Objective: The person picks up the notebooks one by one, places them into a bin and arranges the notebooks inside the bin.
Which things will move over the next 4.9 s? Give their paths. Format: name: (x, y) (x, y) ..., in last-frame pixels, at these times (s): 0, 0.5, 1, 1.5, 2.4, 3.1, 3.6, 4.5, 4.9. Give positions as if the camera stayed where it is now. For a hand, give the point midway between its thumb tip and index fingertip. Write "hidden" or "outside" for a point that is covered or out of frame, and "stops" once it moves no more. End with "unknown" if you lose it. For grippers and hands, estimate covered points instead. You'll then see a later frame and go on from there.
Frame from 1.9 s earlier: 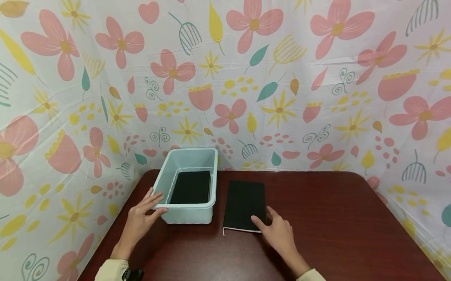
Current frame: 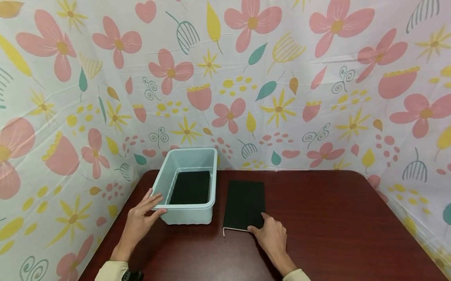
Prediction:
black notebook with ribbon bookmark: (245, 205) (245, 205) (244, 204) (244, 203) (244, 203) (248, 205) (257, 191) (241, 169) (229, 164)
right hand: (262, 220) (262, 219) (262, 219) (262, 216) (265, 213) (274, 214) (285, 204) (271, 182) (259, 176)

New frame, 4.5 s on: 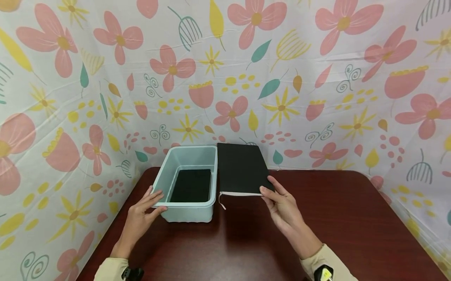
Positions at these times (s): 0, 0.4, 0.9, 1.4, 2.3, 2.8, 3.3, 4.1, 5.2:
black notebook with ribbon bookmark: (242, 168) (230, 163) (214, 159) (202, 160) (192, 165) (191, 167) (189, 172) (188, 178) (190, 186)
right hand: (273, 181) (260, 176) (243, 168) (229, 166) (217, 168) (214, 167) (210, 169) (205, 173) (202, 175)

